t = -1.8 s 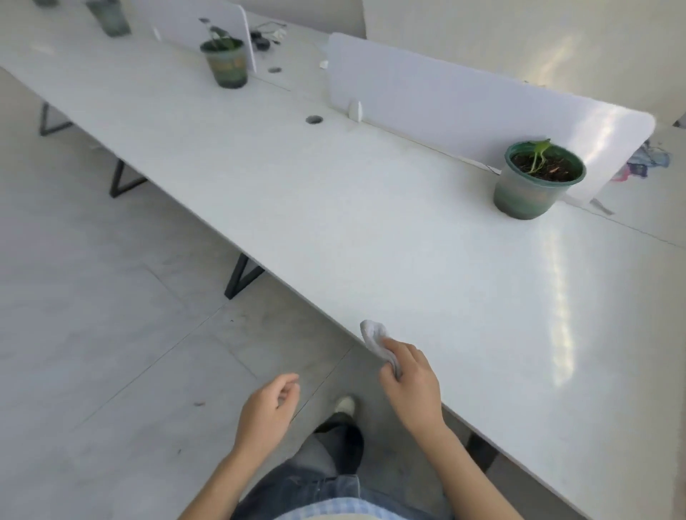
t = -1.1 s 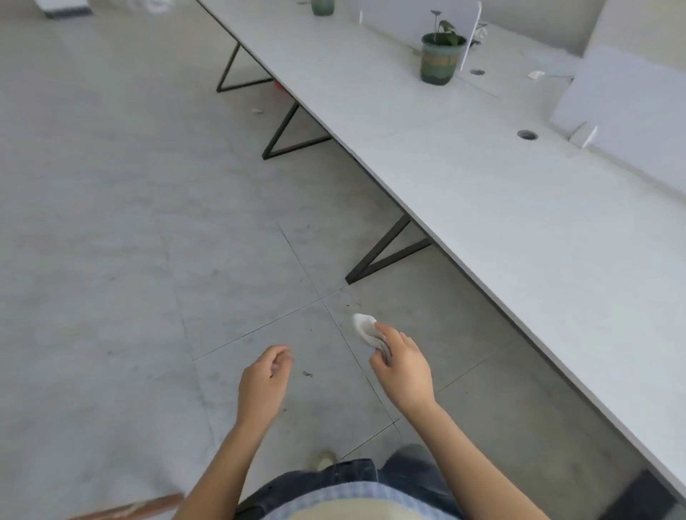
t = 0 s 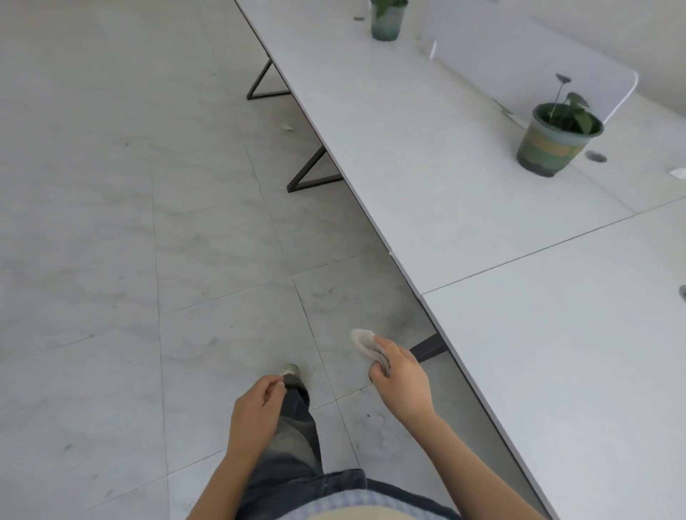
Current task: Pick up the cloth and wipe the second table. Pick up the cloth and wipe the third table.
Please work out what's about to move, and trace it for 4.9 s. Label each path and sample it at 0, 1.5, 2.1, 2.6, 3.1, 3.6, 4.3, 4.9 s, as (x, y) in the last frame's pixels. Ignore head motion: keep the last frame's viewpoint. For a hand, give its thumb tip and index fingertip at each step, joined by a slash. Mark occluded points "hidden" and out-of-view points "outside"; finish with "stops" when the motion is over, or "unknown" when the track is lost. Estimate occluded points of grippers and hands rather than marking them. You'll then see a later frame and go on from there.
gray cleaning cloth: (370, 346) (476, 184) (504, 162) (494, 146) (491, 157) (525, 177) (466, 173) (411, 183)
left hand: (279, 382)/(286, 380) (399, 161)/(404, 157) (428, 159)/(425, 158) (428, 156)/(429, 149) (434, 148)/(429, 148) (428, 158)/(423, 159) (430, 154)/(434, 145) (388, 149)/(393, 152)
right hand: (379, 361)/(375, 333) (471, 192)/(482, 182) (480, 157)/(496, 156) (471, 142)/(487, 139) (477, 155)/(477, 162) (507, 170)/(521, 170) (458, 178)/(460, 177) (406, 187)/(418, 181)

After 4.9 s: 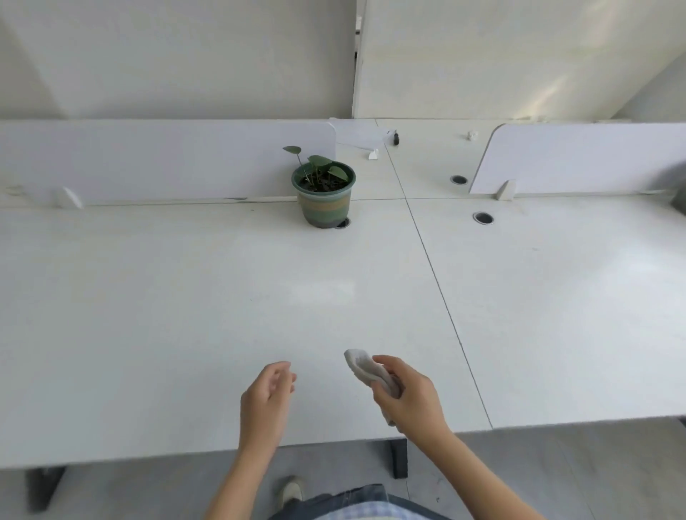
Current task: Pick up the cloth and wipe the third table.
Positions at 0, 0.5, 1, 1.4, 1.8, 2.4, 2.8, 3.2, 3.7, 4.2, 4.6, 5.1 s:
gray cleaning cloth: (370, 371) (341, 480) outside outside outside outside outside outside outside (4, 240) outside outside
left hand: (285, 369)/(294, 364) outside outside outside outside outside outside outside outside outside outside outside
right hand: (376, 383)/(369, 360) (345, 501)/(333, 467) outside outside outside outside outside outside outside outside/(15, 235) outside outside

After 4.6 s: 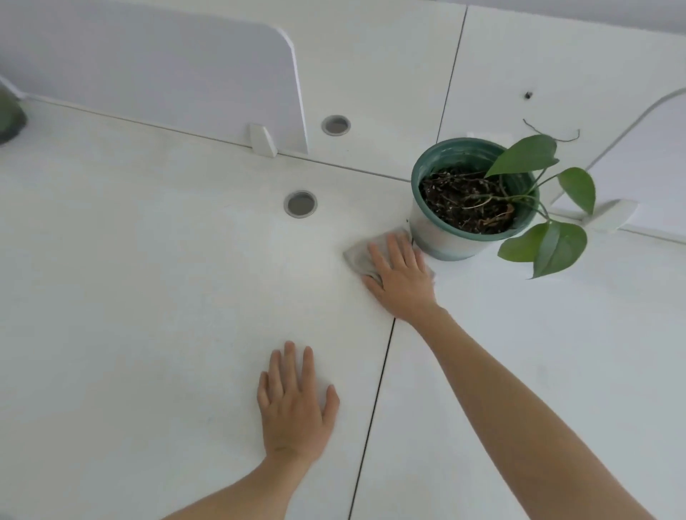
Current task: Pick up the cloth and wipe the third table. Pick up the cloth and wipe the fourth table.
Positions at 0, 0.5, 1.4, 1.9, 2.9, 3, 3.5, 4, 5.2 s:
gray cleaning cloth: (384, 257) (408, 306) (365, 341) (439, 498) outside outside outside outside outside
left hand: (323, 377)/(303, 357) (325, 387)/(302, 353) (328, 393)/(310, 368) (308, 410)/(307, 359) outside outside outside outside outside
right hand: (365, 272)/(374, 241) (427, 334)/(401, 313) (377, 397)/(355, 369) outside/(438, 485) outside outside outside outside outside

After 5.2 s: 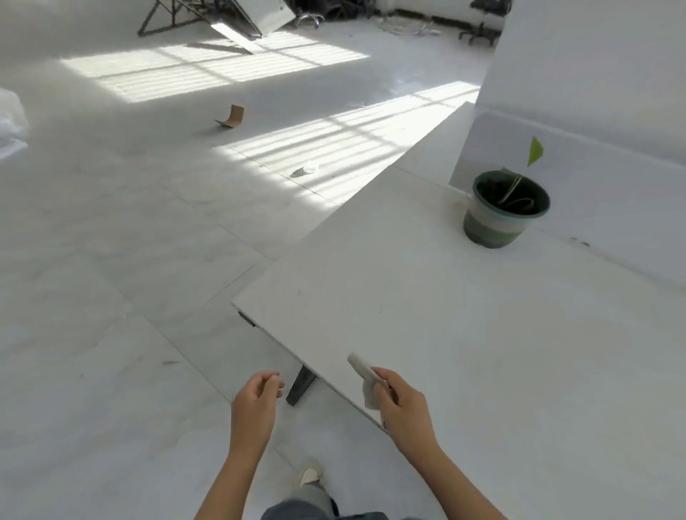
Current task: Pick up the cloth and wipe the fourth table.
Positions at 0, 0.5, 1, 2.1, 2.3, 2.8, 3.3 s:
gray cleaning cloth: (369, 381) (522, 327) (538, 250) (447, 256) (547, 274) (424, 248) (505, 312)
left hand: (275, 377)/(285, 375) (386, 292)/(385, 294) (400, 277)/(387, 272) (398, 272)/(389, 256) (397, 273)/(385, 262) (394, 270)/(388, 256) (408, 261)/(392, 252)
right hand: (377, 387)/(364, 371) (529, 332)/(521, 319) (537, 242)/(536, 241) (433, 259)/(425, 258) (528, 267)/(537, 262) (413, 253)/(405, 252) (487, 313)/(487, 313)

